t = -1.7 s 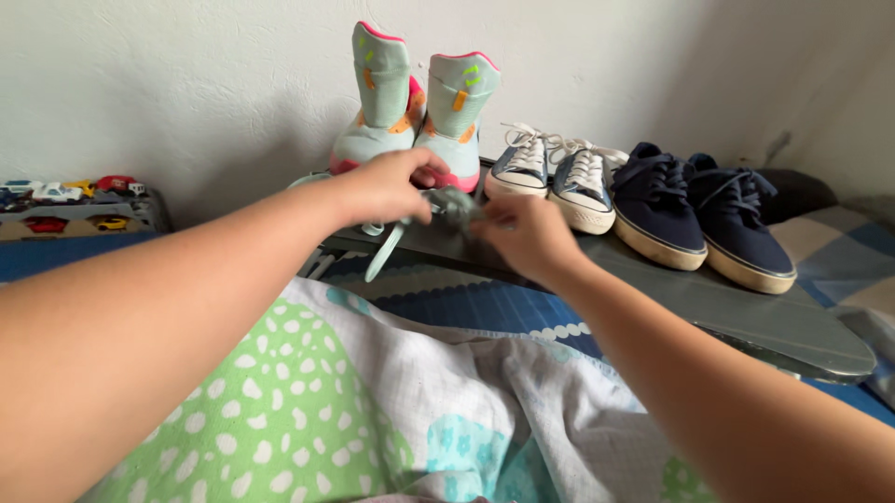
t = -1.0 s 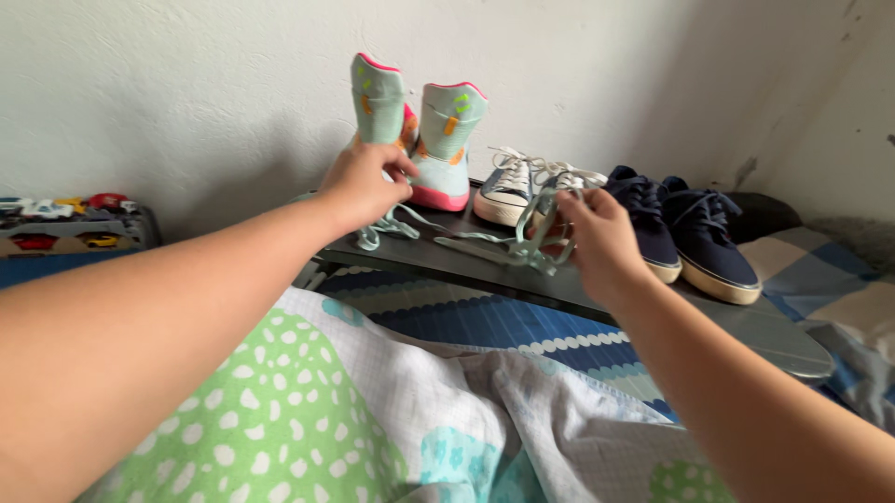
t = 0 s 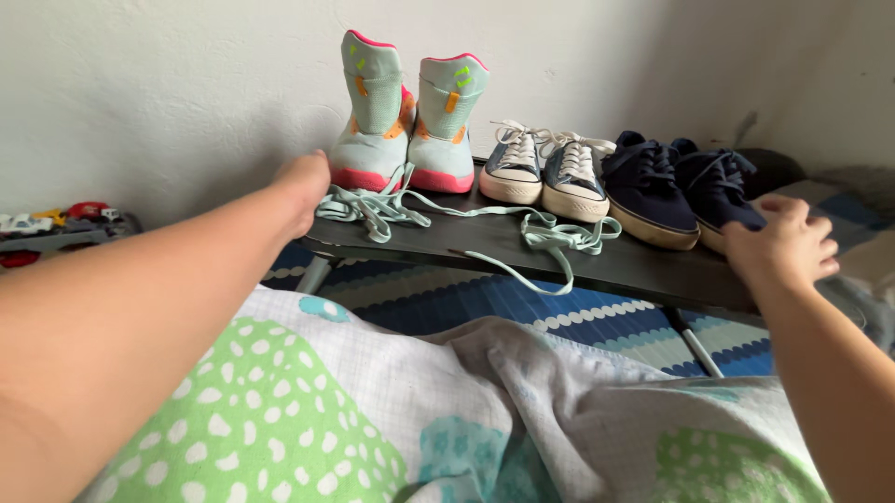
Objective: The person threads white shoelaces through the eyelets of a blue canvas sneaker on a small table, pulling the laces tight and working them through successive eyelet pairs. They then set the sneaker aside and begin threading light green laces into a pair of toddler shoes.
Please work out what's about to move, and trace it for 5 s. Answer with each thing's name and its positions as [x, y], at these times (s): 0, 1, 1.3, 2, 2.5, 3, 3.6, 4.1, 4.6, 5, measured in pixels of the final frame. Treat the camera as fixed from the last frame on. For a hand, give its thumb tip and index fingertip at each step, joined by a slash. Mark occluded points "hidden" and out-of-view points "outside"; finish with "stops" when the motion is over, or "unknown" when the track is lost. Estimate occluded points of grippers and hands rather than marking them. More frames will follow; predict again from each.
light green shoelace: [559, 236] [559, 236] [559, 236] [559, 236] [559, 236] [559, 236] [559, 236] [559, 236] [641, 261] [638, 215]
mint and pink high-top shoe: [445, 133] [445, 133] [445, 133] [445, 133] [445, 133] [507, 125] [515, 153] stops
mint and pink high-top shoe: [373, 120] [373, 120] [373, 120] [373, 120] [373, 120] [433, 93] [451, 124] stops
small black folding table: [566, 251] [637, 269] [640, 268] [638, 260] [617, 268] stops
left hand: [319, 150]/[321, 170] [407, 195]/[416, 206] [401, 185]/[419, 192] [390, 185]/[404, 198] [379, 131]/[374, 108] [468, 162]/[489, 155] [461, 166]/[429, 101] [480, 212]/[461, 209] [452, 233]/[468, 196] [621, 190]/[612, 146]
right hand: [730, 230]/[771, 203] [622, 202]/[625, 195] [606, 322]/[575, 234] [623, 299]/[554, 236] [568, 186]/[563, 172] [478, 200]/[524, 142] [491, 224]/[529, 184] [582, 186]/[573, 179] [610, 239]/[598, 231] [645, 105]/[625, 113]

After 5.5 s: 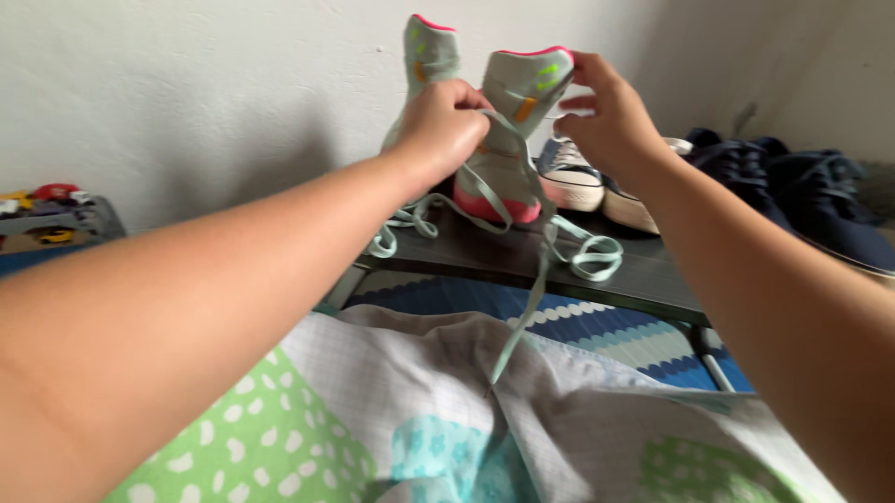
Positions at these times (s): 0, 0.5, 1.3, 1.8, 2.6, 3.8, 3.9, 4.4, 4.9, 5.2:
light green shoelace: [538, 196] [547, 217] [547, 217] [547, 217] [547, 217] [660, 158] [654, 143] [606, 160] [617, 144] [570, 200]
mint and pink high-top shoe: [510, 144] [491, 147] [503, 148] [513, 150] [503, 165] [497, 182] stops
left hand: [483, 123]/[487, 109] [491, 121]/[506, 77] [515, 120]/[517, 89] [508, 102]/[508, 80] [486, 142]/[490, 108] [503, 60]/[511, 96] [541, 92]/[548, 128] [587, 114]/[593, 109] [605, 189]/[623, 245] [566, 195]/[570, 234]
right hand: [556, 128]/[559, 62] [515, 124]/[525, 90] [548, 114]/[563, 91] [524, 122]/[568, 72] [503, 137]/[523, 106] [670, 77]/[652, 58] [660, 74]/[638, 44] [604, 100]/[586, 97] [705, 52]/[695, 45] [673, 116]/[664, 109]

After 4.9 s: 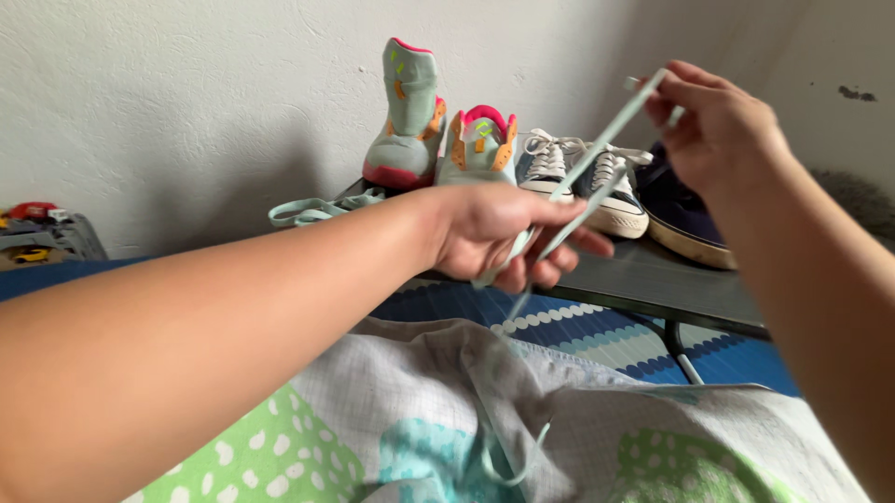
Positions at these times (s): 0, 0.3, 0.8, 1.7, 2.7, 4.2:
light green shoelace: [594, 161] [553, 213] [535, 191] [576, 180] [566, 180] [522, 103]
left hand: [588, 202]/[607, 254] [552, 207]/[556, 245] [580, 156]/[531, 204] [499, 210]/[479, 235] [512, 179]/[524, 213] [505, 93]/[502, 103]
right hand: [677, 73]/[669, 66] [651, 132]/[642, 125] [578, 201]/[559, 181] [700, 137]/[694, 141] [596, 176]/[582, 174] [589, 122]/[608, 159]

